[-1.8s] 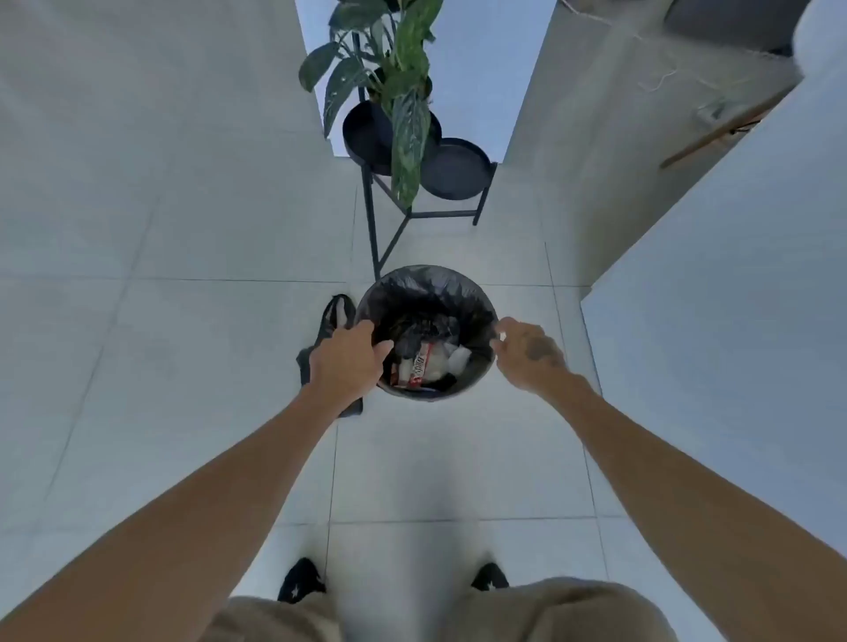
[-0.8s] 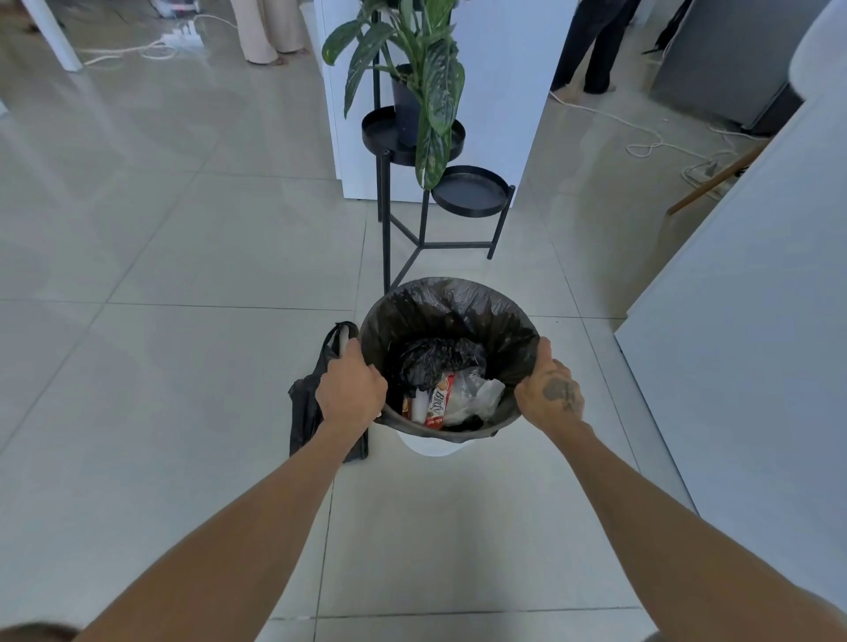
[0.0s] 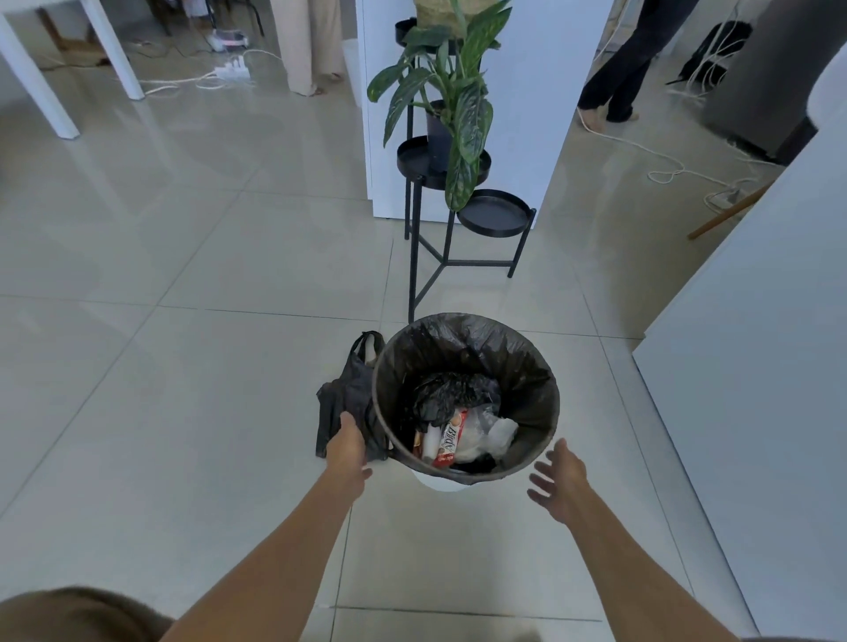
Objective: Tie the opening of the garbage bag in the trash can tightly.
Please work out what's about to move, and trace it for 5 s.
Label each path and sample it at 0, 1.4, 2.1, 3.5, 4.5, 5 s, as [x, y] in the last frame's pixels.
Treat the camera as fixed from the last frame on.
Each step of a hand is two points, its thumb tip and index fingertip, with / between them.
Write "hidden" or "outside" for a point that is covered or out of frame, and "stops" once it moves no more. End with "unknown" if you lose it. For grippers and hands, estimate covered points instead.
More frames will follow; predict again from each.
filled black garbage bag: [464, 398] [463, 421] [466, 429] [474, 435] [478, 439] [468, 443]
left hand: [346, 412]/[369, 433] [378, 428]/[380, 419] [382, 301]/[387, 316] [468, 327]/[474, 318] [446, 367]/[475, 325] [479, 395]/[480, 369]
right hand: [557, 442]/[539, 456] [538, 354]/[522, 326] [575, 303]/[578, 317] [530, 356]/[532, 351] [528, 315]/[531, 331] [495, 373]/[498, 391]

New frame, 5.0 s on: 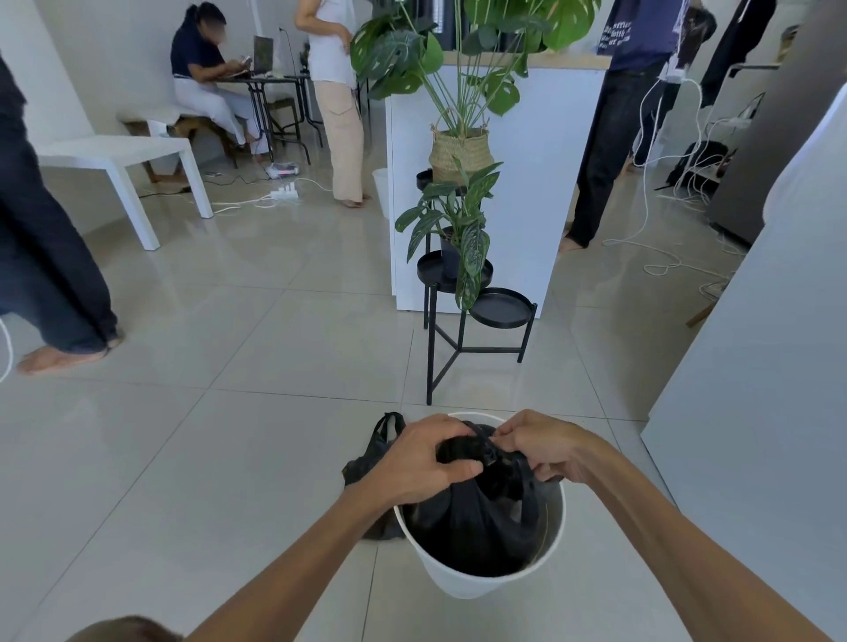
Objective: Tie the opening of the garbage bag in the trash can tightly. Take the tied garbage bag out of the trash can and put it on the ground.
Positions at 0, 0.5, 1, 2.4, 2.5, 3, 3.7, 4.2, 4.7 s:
filled black garbage bag: [474, 506] [482, 505] [474, 489] [502, 481] [527, 482] [690, 581] [638, 614] [609, 601] [609, 601]
left hand: [479, 460]/[481, 440] [471, 451]/[469, 453] [411, 413]/[421, 418] [471, 414]/[445, 401] [502, 439]/[478, 411] [650, 509]/[627, 498] [596, 593]/[598, 595] [553, 494]/[564, 484] [366, 462]/[373, 466]
right hand: [494, 444]/[494, 457] [488, 437]/[493, 452] [542, 383]/[524, 408] [529, 449]/[560, 422] [560, 453]/[585, 430] [732, 519]/[736, 509] [669, 618]/[667, 580] [596, 502]/[593, 478] [518, 452]/[519, 442]

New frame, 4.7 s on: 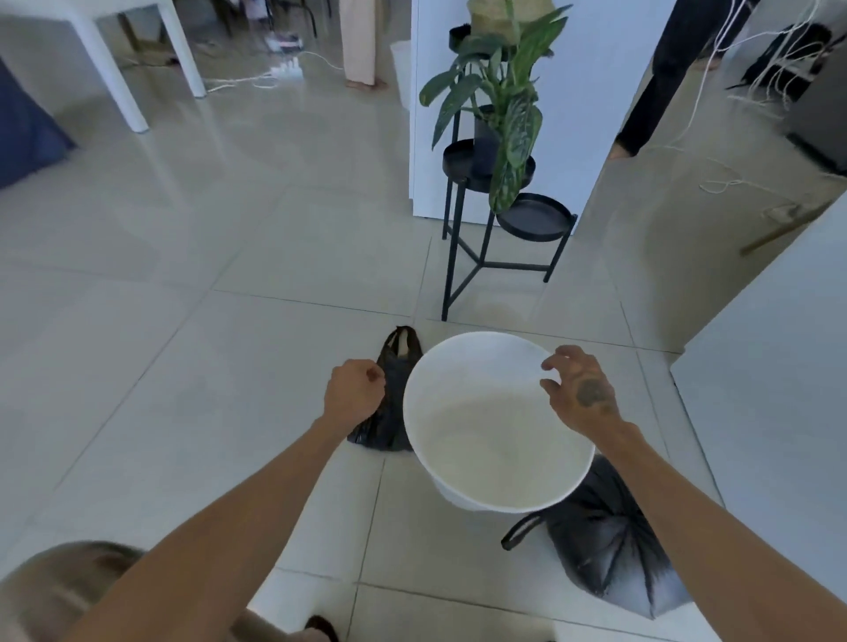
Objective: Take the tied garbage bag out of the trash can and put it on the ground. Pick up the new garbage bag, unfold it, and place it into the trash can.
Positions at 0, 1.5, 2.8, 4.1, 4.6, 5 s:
empty black garbage bag: [390, 394] [391, 274] [439, 355] [481, 373] [479, 394] [474, 406]
left hand: [376, 378]/[384, 382] [371, 338]/[372, 318] [426, 348]/[427, 336] [469, 359]/[480, 359] [405, 355]/[418, 354] [374, 371]/[372, 382]
right hand: [546, 379]/[548, 368] [489, 303]/[487, 318] [502, 451]/[485, 439] [479, 391]/[476, 361] [537, 363]/[535, 353] [559, 366]/[555, 361]

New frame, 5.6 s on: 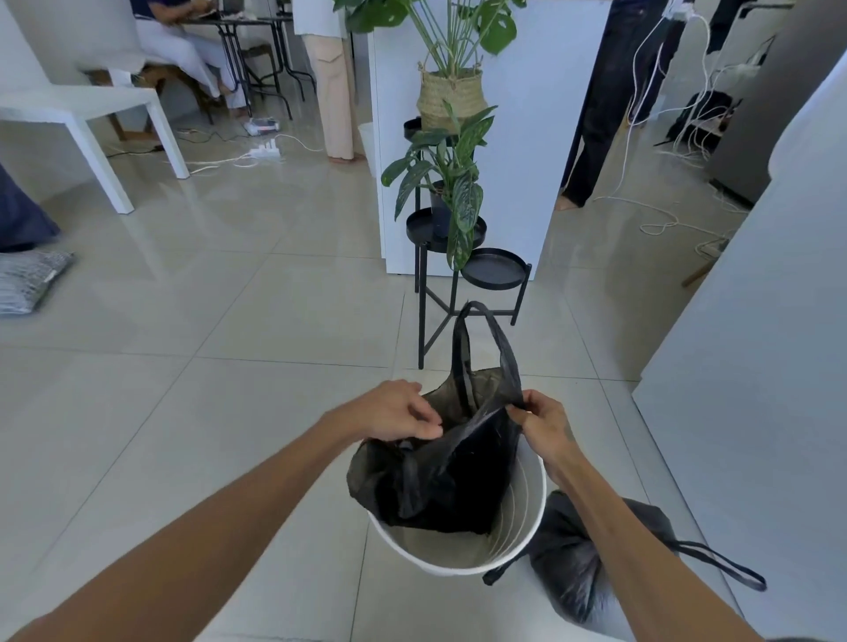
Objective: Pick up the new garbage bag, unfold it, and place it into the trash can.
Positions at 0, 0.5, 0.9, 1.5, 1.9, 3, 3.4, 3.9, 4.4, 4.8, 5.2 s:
empty black garbage bag: [443, 461] [446, 465] [442, 462] [454, 459] [458, 461] [447, 465] [456, 467] [464, 468] [450, 458] [461, 445] [460, 453]
left hand: [440, 432]/[442, 424] [415, 449]/[417, 445] [421, 456]/[420, 415] [385, 466]/[410, 405] [367, 478]/[382, 413] [406, 398]/[398, 412] [380, 442]/[359, 402] [409, 459]/[423, 416] [441, 425]/[447, 392] [427, 398]/[423, 377] [415, 419]/[400, 395]
right hand: [510, 413]/[503, 407] [488, 442]/[500, 455] [482, 472]/[477, 437] [504, 464]/[514, 438] [547, 455]/[546, 429] [474, 511]/[440, 464] [548, 473]/[535, 467] [566, 467]/[548, 460] [469, 421]/[488, 403] [501, 437]/[496, 374] [499, 439]/[500, 431]

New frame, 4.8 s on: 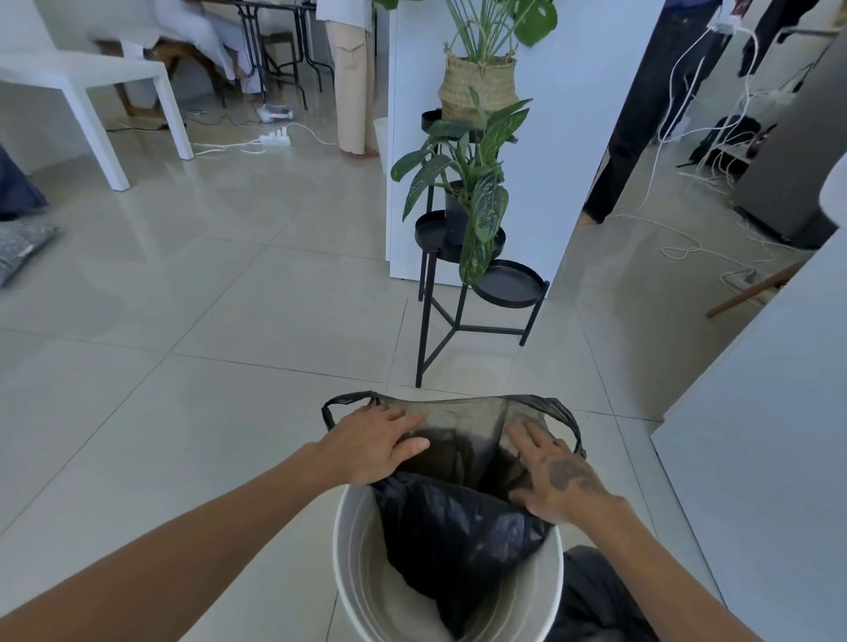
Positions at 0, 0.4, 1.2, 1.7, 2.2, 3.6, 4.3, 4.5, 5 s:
empty black garbage bag: [461, 500] [458, 509] [446, 531] [447, 545] [442, 550] [443, 550] [442, 554] [446, 554] [441, 542]
left hand: [424, 440]/[421, 410] [407, 463]/[392, 426] [325, 569]/[352, 551] [372, 609]/[335, 609] [356, 614]/outside [365, 538]/[335, 513] [371, 533]/[325, 510] [373, 526]/[329, 501] [363, 522]/[317, 512]
right hand: [509, 493]/[509, 414] [508, 499]/[508, 483] [516, 606]/[528, 582] outside/[541, 640] outside [498, 620]/[558, 563] [491, 586]/[551, 533] [475, 606]/[542, 547] [505, 507]/[556, 483]

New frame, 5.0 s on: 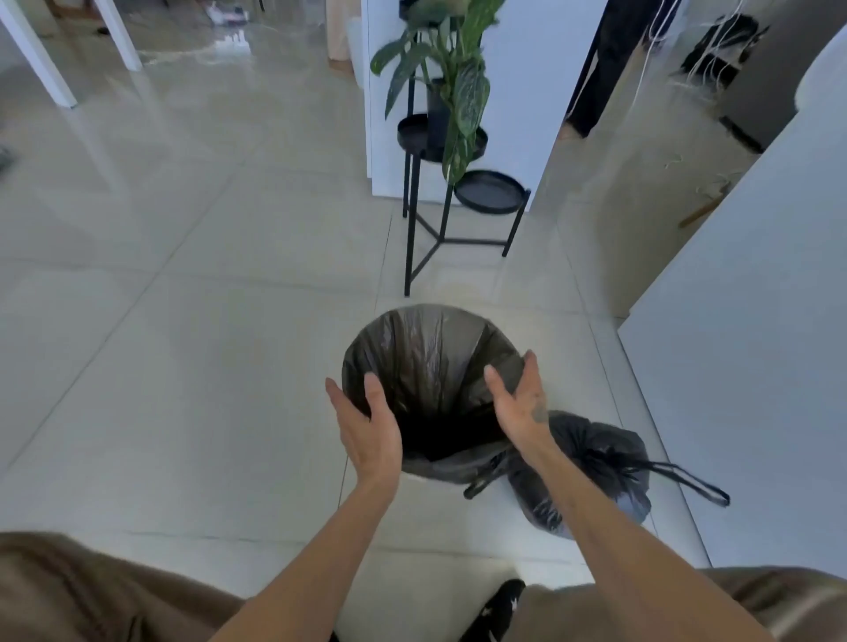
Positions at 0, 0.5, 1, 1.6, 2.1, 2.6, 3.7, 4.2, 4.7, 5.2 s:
filled black garbage bag: [589, 473] [589, 473] [589, 473] [589, 473] [589, 473] [589, 473] [589, 473] [589, 473] [583, 473] [754, 435]
empty black garbage bag: [434, 393] [438, 378] [443, 378] [442, 377] [441, 375] [545, 315] [630, 338] [634, 331] stops
white plastic trash can: [434, 396] [438, 383] [443, 385] [442, 383] [439, 381] [542, 322] [625, 345] stops
left hand: [368, 375]/[327, 376] [328, 346]/[336, 350] [342, 357]/[384, 365] [387, 345]/[361, 352] [397, 389]/[379, 375] [493, 313]/[482, 301] [585, 317]/[577, 316] [580, 403]/[561, 416] [555, 468]/[522, 474] [681, 381]/[675, 406]
right hand: [487, 365]/[530, 349] [515, 361]/[534, 369] [515, 354]/[510, 353] [511, 363]/[529, 373] [505, 404]/[522, 392] [617, 355]/[632, 348] [686, 366]/[688, 377] [654, 431]/[670, 437] [647, 467]/[662, 480] [833, 415]/outside

